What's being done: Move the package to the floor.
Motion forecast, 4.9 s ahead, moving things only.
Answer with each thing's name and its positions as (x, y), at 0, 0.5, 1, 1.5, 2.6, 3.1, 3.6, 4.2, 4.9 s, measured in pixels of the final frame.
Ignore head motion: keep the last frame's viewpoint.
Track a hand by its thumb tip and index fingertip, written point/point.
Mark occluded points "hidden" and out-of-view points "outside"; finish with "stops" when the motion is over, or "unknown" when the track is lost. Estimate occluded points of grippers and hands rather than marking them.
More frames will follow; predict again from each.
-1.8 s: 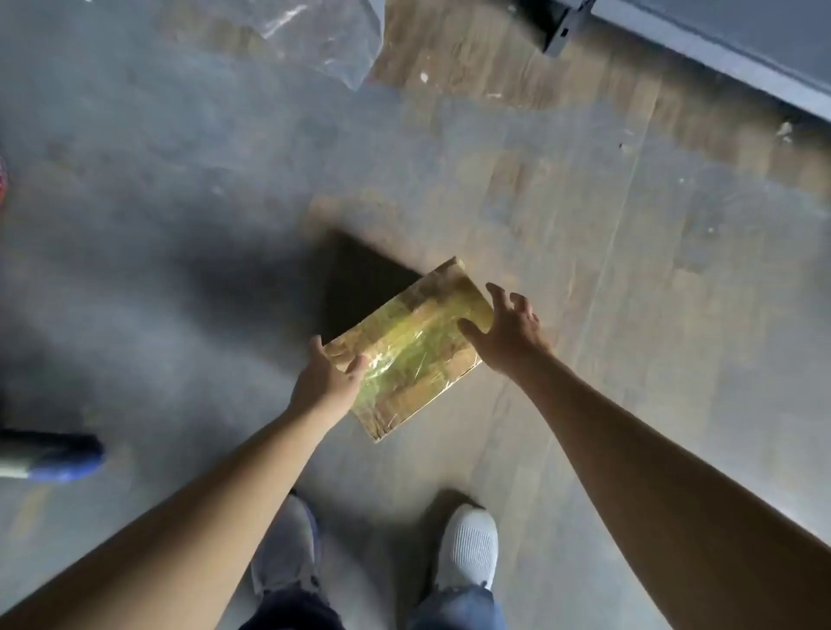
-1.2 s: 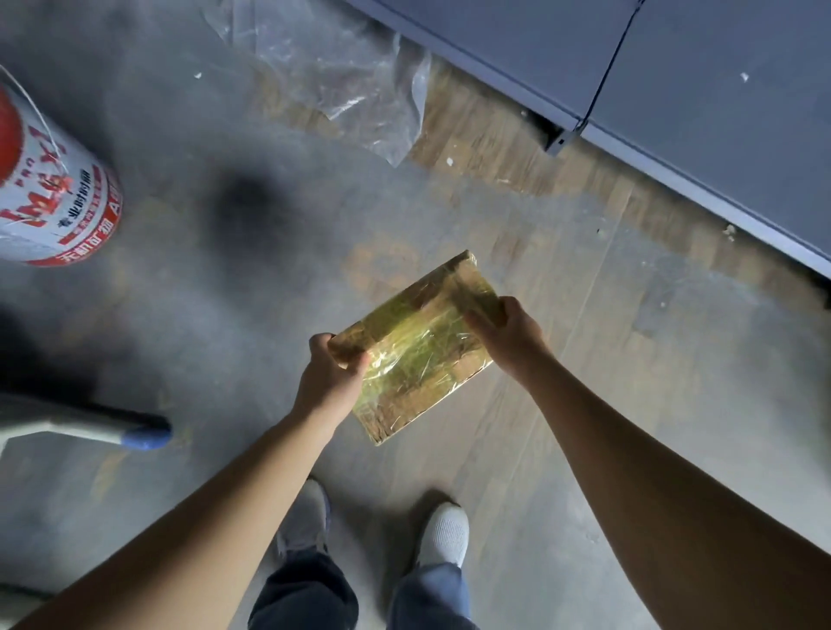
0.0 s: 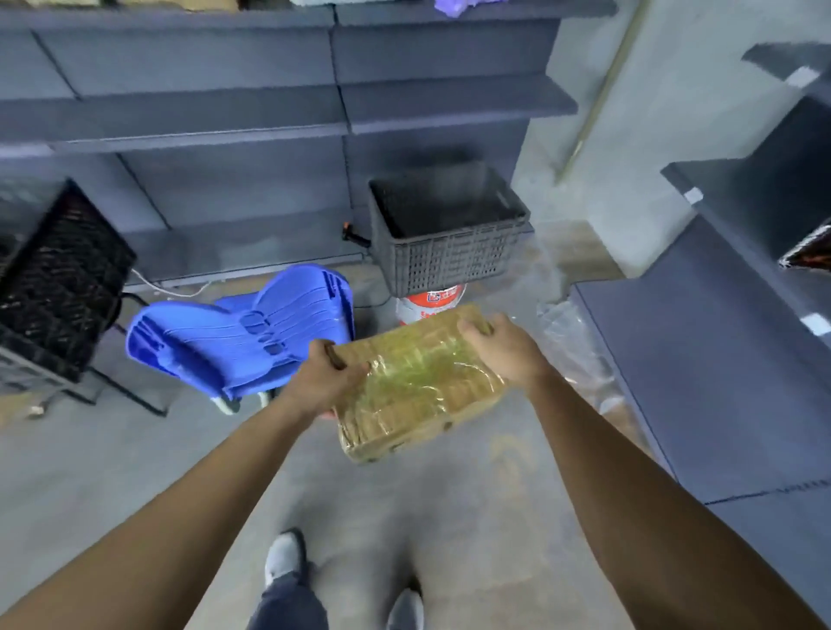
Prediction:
yellow-taped package: (415, 382) (160, 399) outside outside outside outside outside outside outside
left hand: (366, 362)/(338, 352) outside outside outside outside outside outside outside outside
right hand: (462, 320)/(483, 333) (134, 308)/(195, 290) outside outside outside outside outside outside outside

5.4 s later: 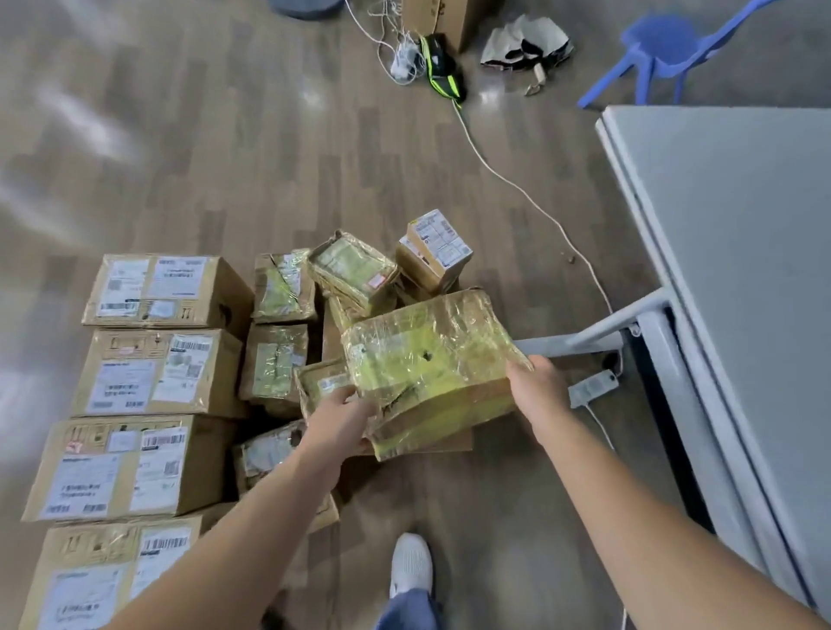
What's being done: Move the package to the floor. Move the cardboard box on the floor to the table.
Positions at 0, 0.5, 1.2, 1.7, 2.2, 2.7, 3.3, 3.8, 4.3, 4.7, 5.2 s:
yellow-taped package: (434, 370) (425, 345) stops
PICO cardboard box: (110, 572) (110, 572) (110, 572) (110, 572) (149, 570) (158, 598) outside hidden hidden hidden hidden
left hand: (371, 406)/(356, 384) (377, 397)/(364, 365) (291, 425)/(279, 392) (129, 499)/(120, 460) (78, 546)/(31, 535) (53, 604)/(32, 618) outside unknown
right hand: (514, 362)/(514, 362) (493, 356)/(493, 351) (362, 395)/(369, 372) (185, 459)/(197, 425) (165, 522)/(212, 490) (153, 553)/(217, 520) outside/(129, 503) unknown

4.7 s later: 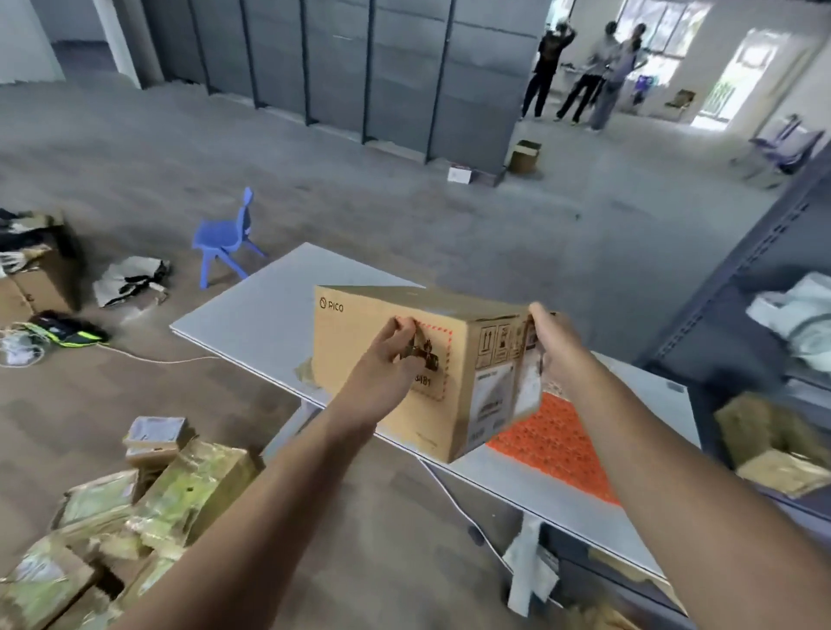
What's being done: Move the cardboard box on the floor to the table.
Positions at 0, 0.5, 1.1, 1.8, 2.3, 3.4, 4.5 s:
PICO cardboard box: (426, 366) (516, 362) (530, 350) (527, 351) (466, 288) (450, 287) (449, 286)
left hand: (418, 362)/(426, 342) (516, 371)/(526, 338) (549, 391)/(553, 362) (478, 305)/(478, 309) (421, 255)/(431, 252) (400, 262)/(402, 264) (387, 272)/(381, 272)
right hand: (529, 312)/(522, 325) (613, 325)/(603, 332) (602, 338)/(617, 325) (594, 348)/(614, 351) (519, 297)/(519, 293) (498, 293)/(500, 290) (498, 306)/(509, 314)

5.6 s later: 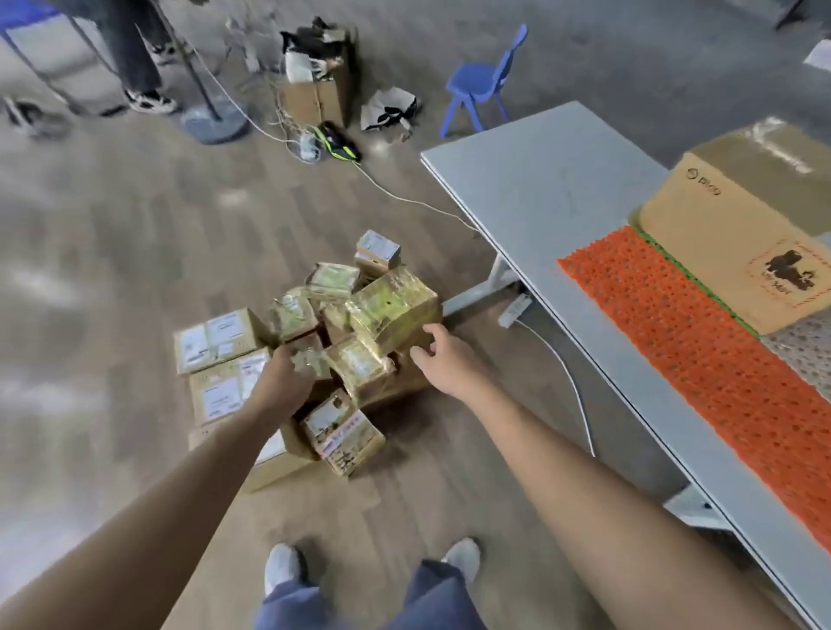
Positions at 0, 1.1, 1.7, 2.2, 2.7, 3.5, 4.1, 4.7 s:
PICO cardboard box: (260, 455) (239, 442) (215, 425) (144, 327) (239, 360) outside outside outside
left hand: (305, 365)/(295, 351) (206, 467)/(205, 469) (178, 441)/(167, 426) (122, 348)/(96, 298) (233, 303)/(248, 300) (807, 520)/(768, 506) outside outside
right hand: (413, 343)/(423, 323) (275, 442)/(292, 427) (267, 417)/(270, 408) (237, 329)/(281, 267) (363, 324)/(357, 250) outside outside outside

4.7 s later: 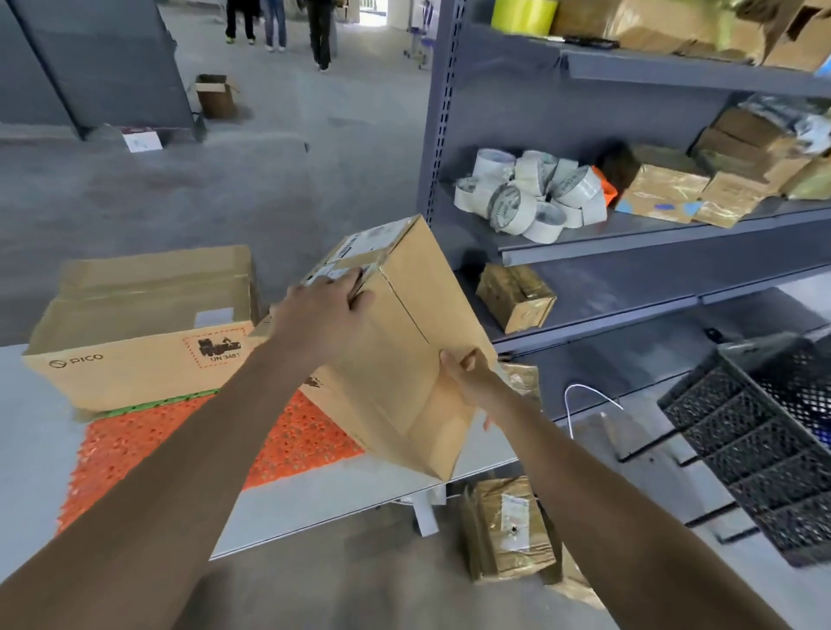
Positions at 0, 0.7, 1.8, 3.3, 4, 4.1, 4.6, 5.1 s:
PICO cardboard box: (383, 344) (369, 310) (375, 287) (347, 312) stops
left hand: (364, 289)/(359, 269) (336, 249)/(343, 249) (259, 206)/(277, 206) (287, 281)/(280, 273) (274, 330)/(277, 282) (270, 328)/(277, 283) (264, 327)/(275, 287) (265, 323)/(271, 293)
right hand: (441, 351)/(476, 354) (450, 296)/(458, 302) (432, 209)/(439, 228) (393, 267)/(401, 262) (400, 268)/(408, 272) (403, 268)/(408, 273) (407, 266)/(410, 276) (406, 265)/(413, 278)

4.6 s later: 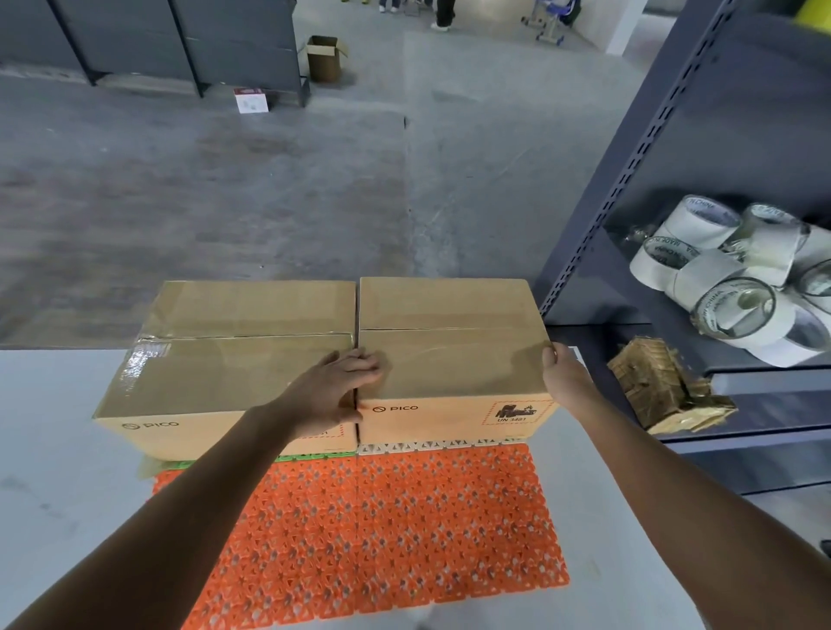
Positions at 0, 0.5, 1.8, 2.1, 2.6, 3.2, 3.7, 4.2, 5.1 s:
PICO cardboard box: (452, 360) (451, 363) (430, 336) (430, 336) (430, 336) (430, 336) hidden hidden hidden
left hand: (364, 413)/(384, 360) (368, 411)/(379, 369) (357, 568)/(350, 507) outside unknown
right hand: (551, 349)/(547, 355) (550, 347)/(549, 358) (487, 566)/(480, 507) outside outside unknown

